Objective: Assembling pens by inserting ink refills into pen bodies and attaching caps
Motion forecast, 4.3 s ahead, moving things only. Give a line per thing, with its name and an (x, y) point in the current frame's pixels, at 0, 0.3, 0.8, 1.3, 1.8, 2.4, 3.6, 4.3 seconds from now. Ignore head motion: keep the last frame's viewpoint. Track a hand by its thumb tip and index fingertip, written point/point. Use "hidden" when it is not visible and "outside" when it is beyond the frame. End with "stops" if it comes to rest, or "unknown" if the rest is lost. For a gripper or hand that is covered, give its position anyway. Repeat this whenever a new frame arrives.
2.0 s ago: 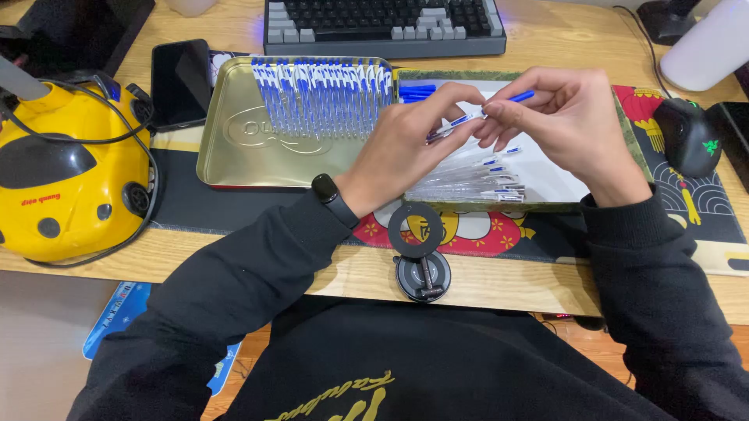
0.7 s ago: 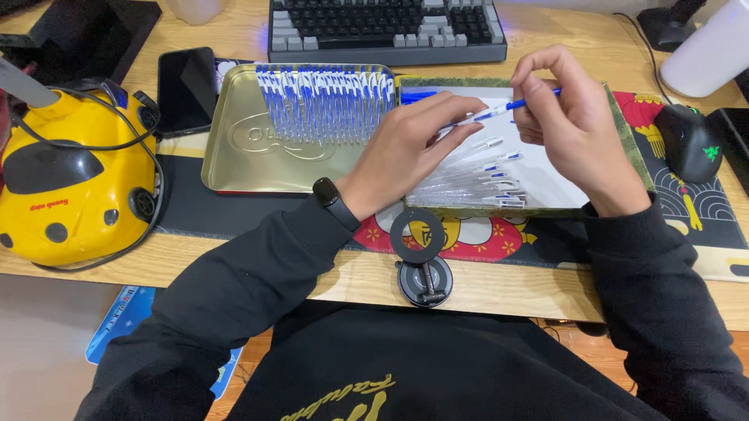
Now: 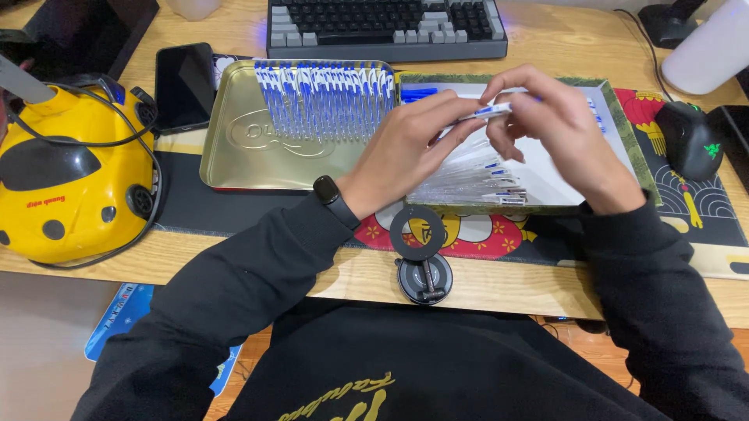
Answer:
clear pen body with white clip: (466, 118) (472, 112) (472, 120) (475, 119) (438, 87) (265, 29) (237, 71) hidden
blue pen cap: (531, 96) (529, 96) (525, 103) (521, 109) (462, 66) hidden hidden hidden
left hand: (478, 126)/(485, 111) (476, 120)/(488, 114) (480, 127)/(490, 124) (479, 126)/(496, 110) (433, 98)/(455, 63) (262, 36)/(258, 43) (245, 78)/(222, 71) (238, 82)/(232, 76)
right hand: (509, 100)/(487, 101) (549, 94)/(488, 97) (519, 108)/(492, 107) (527, 99)/(492, 110) (501, 108)/(474, 104) (488, 134)/(472, 137) (483, 146)/(475, 147) (482, 146)/(474, 149)

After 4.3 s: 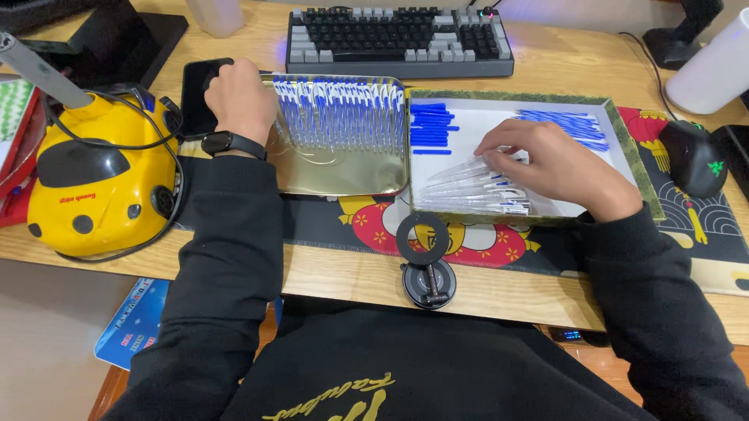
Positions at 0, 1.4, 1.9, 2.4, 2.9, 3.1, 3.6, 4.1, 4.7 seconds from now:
clear pen body with white clip: hidden hidden hidden hidden hidden hidden (462, 173) (465, 172) (464, 147)
left hand: (258, 95)/(253, 89) (282, 97)/(260, 97) (275, 101)/(258, 99) (270, 101)/(259, 102) (291, 86)/(269, 99) (287, 81)/(268, 100) (282, 84)/(269, 98) (284, 67)/(282, 74) (362, 64)/(367, 74)
right hand: (485, 157)/(478, 160) (491, 162)/(488, 160) (488, 163)/(484, 164) (488, 161)/(485, 163) (487, 162)/(482, 163) (486, 163)/(482, 164) (487, 165)/(482, 165) (486, 170)/(482, 166) (488, 149)/(489, 148)

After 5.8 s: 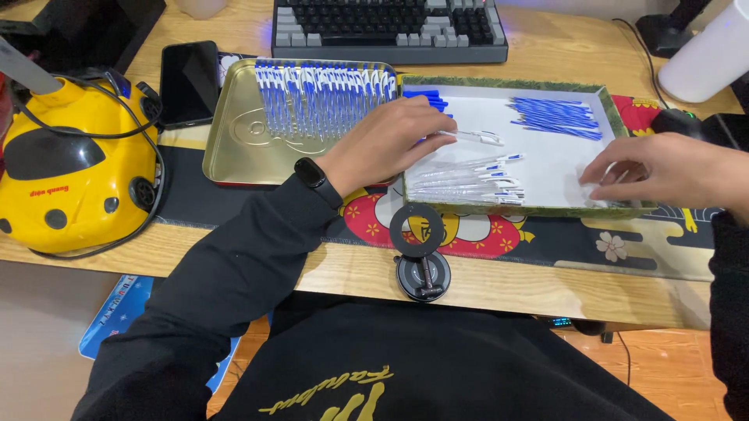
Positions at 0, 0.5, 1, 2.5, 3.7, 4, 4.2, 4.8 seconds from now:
clear pen body with white clip: (459, 133) (458, 136) (456, 137) (458, 135) (471, 113) (465, 118) (474, 122) (474, 117)
small metal spring: hidden hidden hidden (526, 147) (499, 109) (494, 118) hidden hidden
left hand: (450, 142)/(450, 136) (451, 143)/(448, 138) (451, 141)/(447, 139) (450, 144)/(446, 143) (448, 124)/(442, 127) (449, 131)/(446, 128) stops
right hand: (596, 197)/(586, 186) (597, 201)/(593, 206) (605, 204)/(604, 208) (533, 143)/(531, 151) (516, 103)/(507, 103) (510, 115)/(497, 107) (492, 130)/(480, 108) (560, 134)/(554, 122)

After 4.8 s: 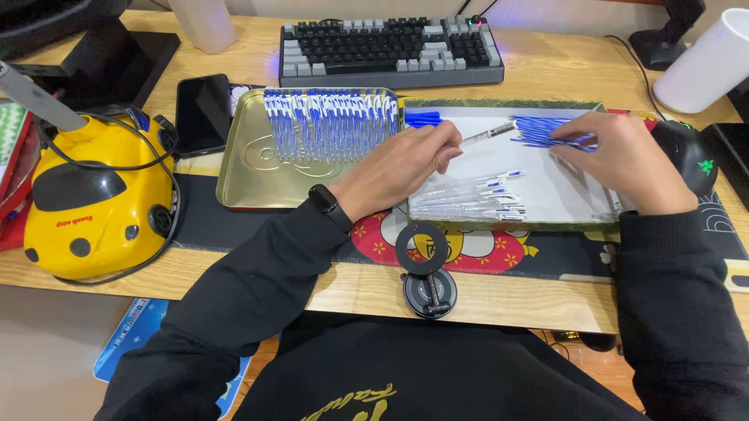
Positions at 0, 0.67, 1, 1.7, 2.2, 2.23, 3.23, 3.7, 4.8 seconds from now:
thin blue ink refill: hidden (557, 143) (567, 131) (537, 115) (551, 106) (553, 105) (530, 118) hidden hidden
left hand: (455, 152)/(448, 156) (455, 157)/(449, 159) (454, 157)/(450, 158) (431, 149)/(483, 121) (445, 151)/(484, 123) (447, 150)/(484, 123) (439, 148)/(493, 122) (445, 147)/(496, 127) (441, 149)/(497, 133)
right hand: (558, 151)/(552, 139) (560, 147)/(557, 144) (568, 126)/(563, 121) (523, 121)/(504, 127) (541, 104)/(518, 118) (542, 104)/(520, 117) (516, 120)/(498, 125) (476, 156)/(461, 143) (455, 152)/(456, 143)

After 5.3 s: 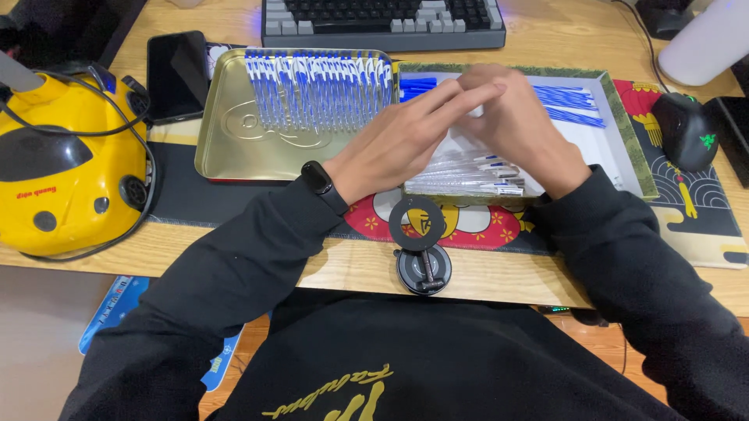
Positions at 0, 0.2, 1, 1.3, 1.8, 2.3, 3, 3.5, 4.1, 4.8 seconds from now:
clear pen body with white clip: hidden (450, 103) (439, 87) (434, 101) (440, 100) (431, 102) (430, 108) (428, 107) (430, 107) (434, 109)
blue pen cap: hidden hidden (485, 70) (478, 82) (494, 77) (490, 84) (487, 92) (492, 91) (481, 94) (480, 95)
left hand: (438, 118)/(495, 88) (418, 112)/(471, 83) (451, 94)/(465, 65) (449, 102)/(461, 90) (455, 99)/(466, 89) (459, 100)/(474, 90) (460, 104)/(473, 92) (460, 101)/(474, 93) (462, 106)/(462, 106) (466, 113)/(456, 100)
right hand: (453, 107)/(465, 108) (470, 99)/(474, 85) (508, 64)/(507, 62) (496, 78)/(494, 66) (478, 86)/(469, 78) (483, 89)/(474, 79) (474, 102)/(473, 89) (480, 99)/(478, 80) (474, 103)/(470, 97) (471, 102)/(469, 99)

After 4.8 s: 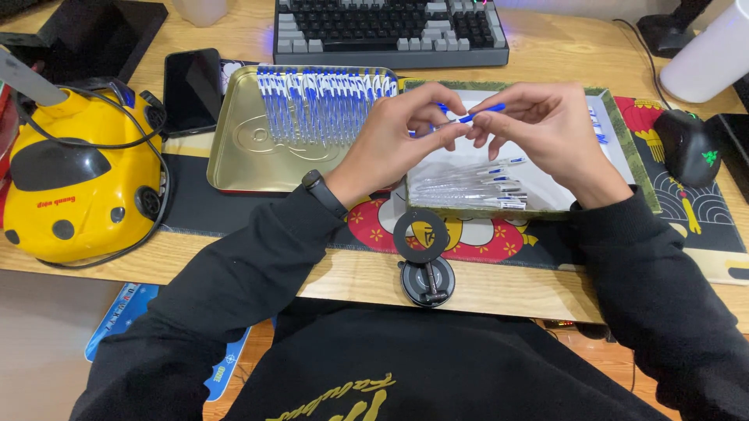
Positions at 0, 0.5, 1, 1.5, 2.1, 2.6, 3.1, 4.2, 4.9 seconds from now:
clear pen body with white clip: (438, 127) (428, 121) hidden hidden (448, 138) (433, 135) (422, 125) (415, 109) (419, 111)
blue pen cap: (482, 113) (489, 110) (473, 113) (467, 129) (499, 134) (467, 142) (437, 149) (438, 149) (472, 111)
left hand: (469, 132)/(459, 119) (462, 112)/(477, 113) (452, 115)/(447, 114) (441, 127)/(430, 129) (436, 148)/(477, 115) (438, 141)/(461, 115) (444, 130)/(425, 137) (437, 112)/(428, 111) (431, 115)/(435, 107)
right hand: (474, 120)/(472, 118) (479, 121)/(477, 107) (474, 120)/(473, 121) (461, 135)/(456, 138) (452, 139)/(450, 163) (456, 149)/(442, 134) (459, 170)/(447, 165) (445, 157)/(449, 158) (460, 118)/(465, 130)

